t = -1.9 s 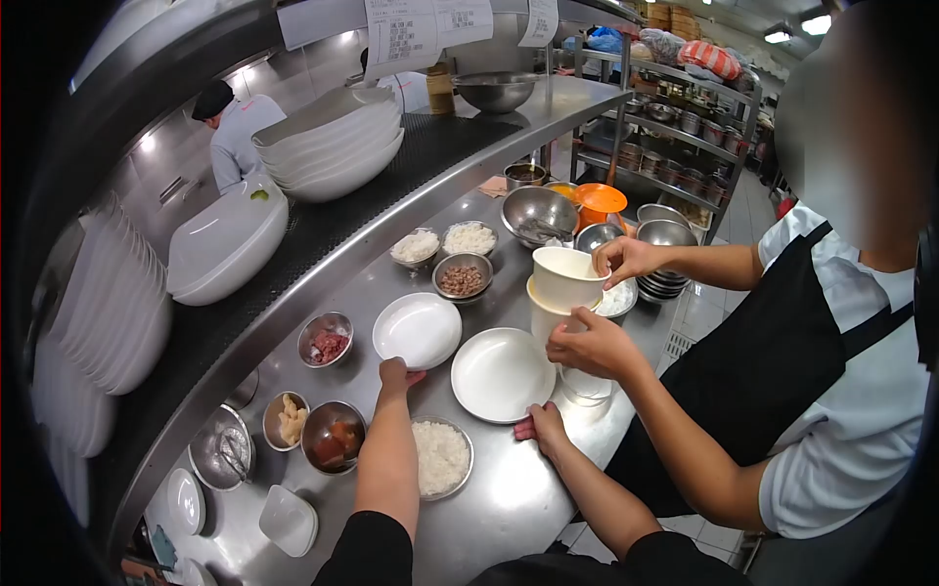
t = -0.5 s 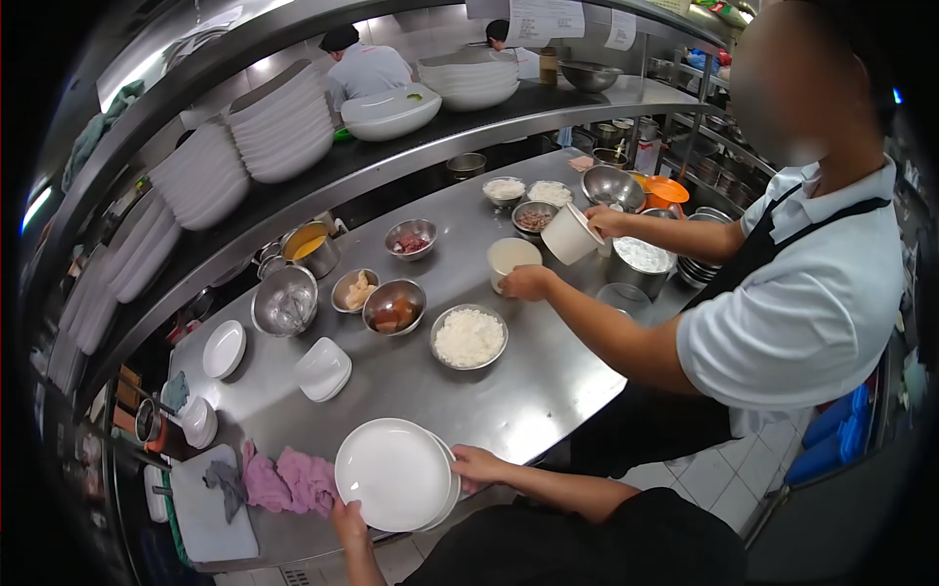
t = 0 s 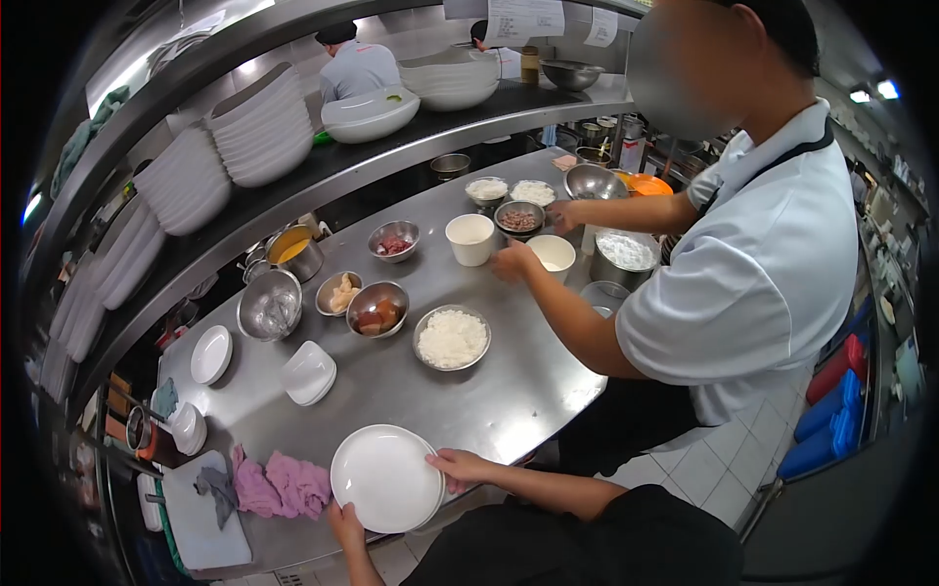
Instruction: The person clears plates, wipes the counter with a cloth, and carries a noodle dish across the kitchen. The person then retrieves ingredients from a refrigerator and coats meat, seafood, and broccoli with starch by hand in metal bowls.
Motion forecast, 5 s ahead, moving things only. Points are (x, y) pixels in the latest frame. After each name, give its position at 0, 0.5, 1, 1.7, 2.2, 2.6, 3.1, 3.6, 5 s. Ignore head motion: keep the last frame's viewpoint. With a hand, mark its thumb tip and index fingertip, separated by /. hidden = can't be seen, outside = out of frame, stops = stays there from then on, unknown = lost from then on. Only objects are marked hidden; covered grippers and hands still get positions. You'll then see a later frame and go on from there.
round white plate: (384, 478) (383, 475) (256, 453) (94, 233) (105, 220) stops
round white plate: (392, 482) (389, 483) (259, 469) (97, 242) (110, 227) (108, 230) (102, 247) stops
left hand: (347, 499)/(343, 489) (357, 510)/(347, 496) (232, 502)/(218, 474) (64, 258)/(72, 261) (77, 243)/(80, 256) (74, 242)/(83, 265) (73, 348)/(73, 324) outside outside
right hand: (428, 454)/(433, 461) (434, 466)/(429, 458) (287, 462)/(297, 437) (109, 323)/(120, 297) (437, 466)/(431, 462) (442, 447)/(439, 443) (446, 447)/(442, 447) (448, 460)/(441, 462) (444, 463)/(442, 465)

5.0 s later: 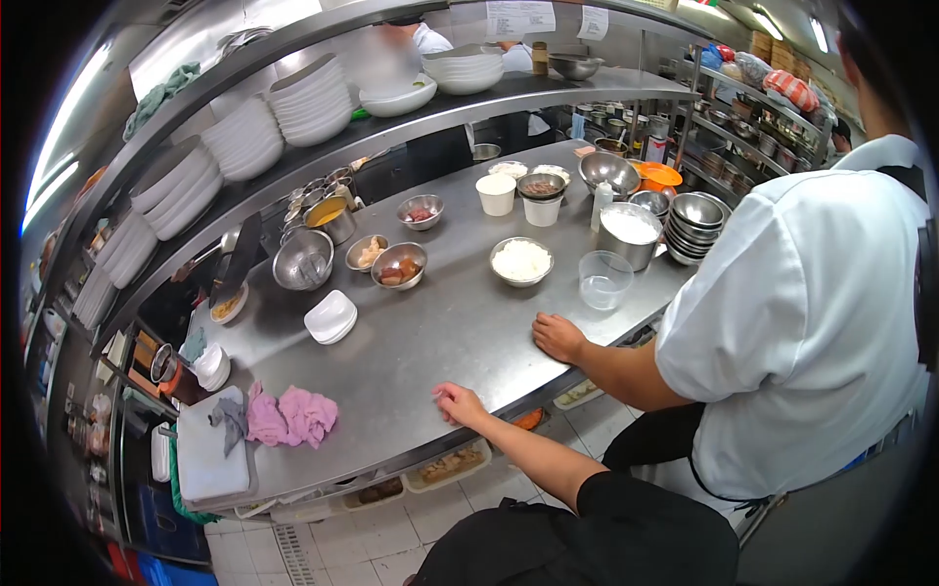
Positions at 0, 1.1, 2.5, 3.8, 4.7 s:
pink cloth: (292, 416) (292, 416) (389, 429) (362, 382) (362, 382)
gray cloth: (229, 422) (229, 422) (238, 419) (297, 380) (331, 371)
left hand: (425, 557)/(426, 561) outside (232, 418)/(227, 402) (241, 391)/(243, 392) (353, 386)/(338, 366)
right hand: (438, 392)/(436, 395) (343, 442)/(345, 430) (343, 437)/(352, 421) (287, 404)/(294, 400) (453, 379)/(451, 377)

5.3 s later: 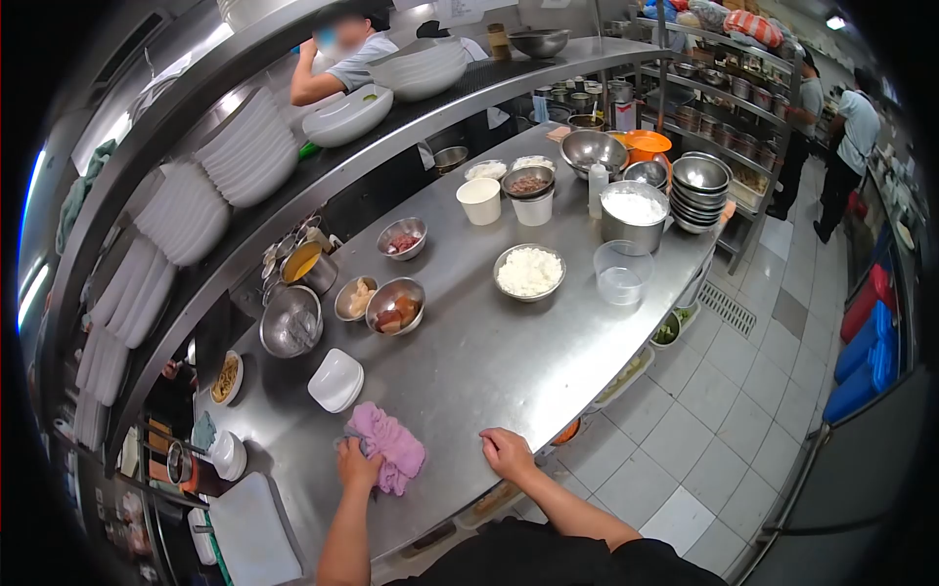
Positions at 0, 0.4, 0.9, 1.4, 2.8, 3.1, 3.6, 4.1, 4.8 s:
white noodle bowl: (226, 377) (226, 377) (226, 377) (226, 377) (226, 377) (232, 385) (246, 405) (430, 463) (821, 377)
left hand: (381, 454)/(357, 436) (379, 454)/(355, 435) (379, 456)/(355, 435) (379, 456)/(355, 436) (223, 388)/(238, 395) (225, 385)/(232, 384) (244, 429)/(248, 426) (398, 508)/(403, 487) (789, 375)/(785, 370)
right hand: (487, 437)/(484, 431) (486, 437)/(484, 432) (485, 439)/(482, 433) (486, 438)/(485, 433) (515, 469)/(518, 468) (564, 516)/(566, 515) (569, 539)/(570, 544) (649, 536)/(646, 535) (815, 426)/(812, 421)

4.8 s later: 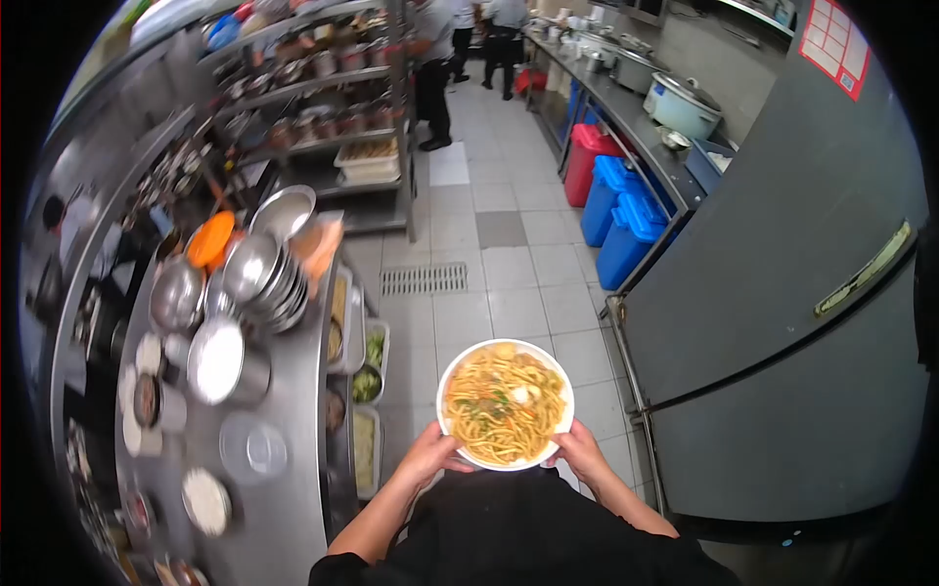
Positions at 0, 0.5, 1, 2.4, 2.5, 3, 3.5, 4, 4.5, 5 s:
white noodle bowl: (505, 404) (590, 193) (574, 95) (610, 64) (610, 64) hidden hidden hidden hidden hidden
left hand: (457, 430)/(458, 414) (471, 272)/(462, 287) (476, 190)/(467, 196) (565, 120)/(562, 120) (573, 130)/(570, 130) (585, 180)/(589, 183) (640, 351)/(639, 351) (650, 463)/(652, 458) outside outside
right hand: (553, 431)/(547, 421) (610, 233)/(606, 231) (590, 122)/(588, 123) (580, 132)/(578, 136) (570, 137)/(568, 139) (546, 184)/(549, 190) (485, 260)/(486, 257) (496, 545)/(495, 538) outside outside

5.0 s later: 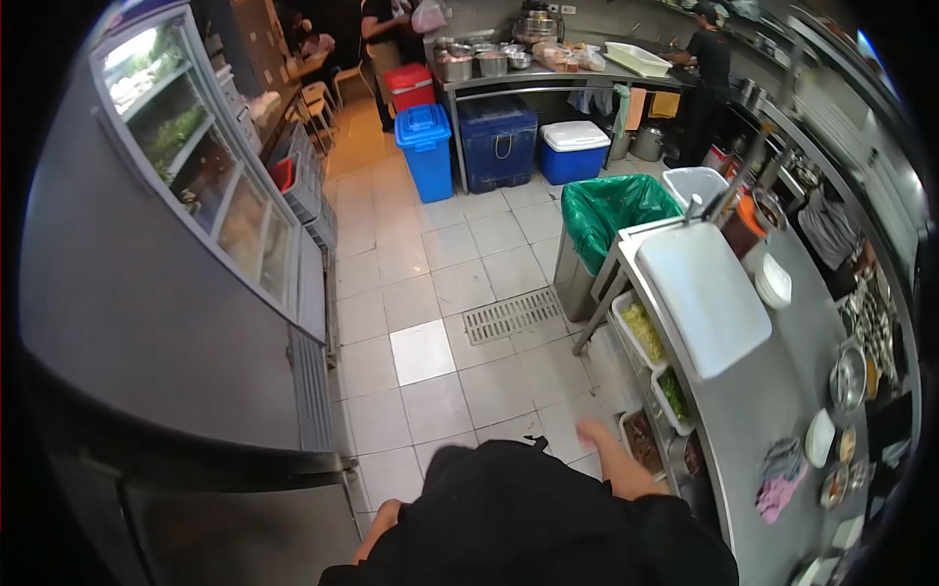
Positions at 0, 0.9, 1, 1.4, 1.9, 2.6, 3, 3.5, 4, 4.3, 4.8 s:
small steel bowl: hidden (512, 48) (512, 48) (512, 48) (516, 41) (445, 40) (460, 44) (475, 34) (476, 34) (464, 36) (534, 41)
handful of white seafood: hidden hidden hidden hidden hidden (483, 54) (480, 26) (474, 28) (475, 36) (464, 39) (530, 42)
left hand: (411, 502)/(407, 504) (424, 159)/(424, 163) (433, 155)/(433, 160) (418, 98)/(417, 104) (454, 25)/(455, 26) (448, 30)/(444, 32) (453, 35)/(450, 38) (465, 29)/(465, 32) (466, 30)/(465, 33) (458, 28)/(456, 30) (511, 25)/(508, 29)
right hand: (578, 424)/(578, 427) (533, 110)/(533, 115) (532, 86)/(532, 91) (516, 38)/(518, 40) (525, 38)/(528, 38) (489, 50)/(482, 51) (481, 24)/(480, 26) (476, 23)/(468, 22) (471, 15)/(470, 15) (483, 27)/(482, 28) (540, 39)/(537, 39)

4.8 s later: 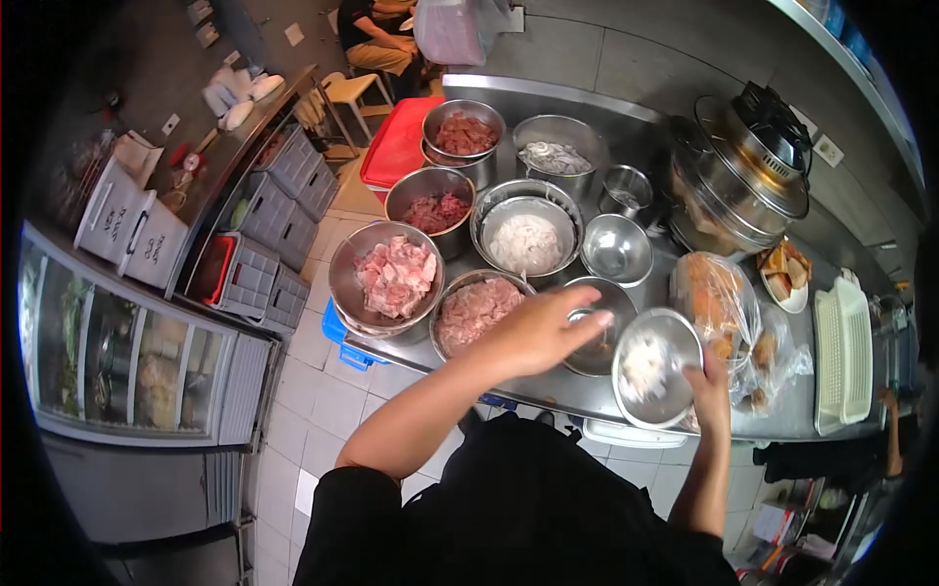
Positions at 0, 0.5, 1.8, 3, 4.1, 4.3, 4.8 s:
small steel bowl: (657, 368) (628, 397) stops
handful of white seafood: (643, 366) (622, 394) stops
steel bowl of raw pork slices: (386, 275) (385, 277) (332, 254) (321, 259) (318, 291) (335, 294) (346, 292)
left hand: (598, 315)/(587, 294) (341, 251)/(330, 251) (284, 250)/(283, 249) (278, 242)/(271, 252) (276, 286)/(270, 296) (290, 288)/(283, 298) (297, 285)/(290, 296)
right hand: (688, 364)/(686, 342) (687, 376)/(699, 364) (379, 241)/(393, 229) (421, 361)/(425, 351) (656, 247)/(661, 240) (659, 236)/(661, 232) (659, 254)/(668, 253)

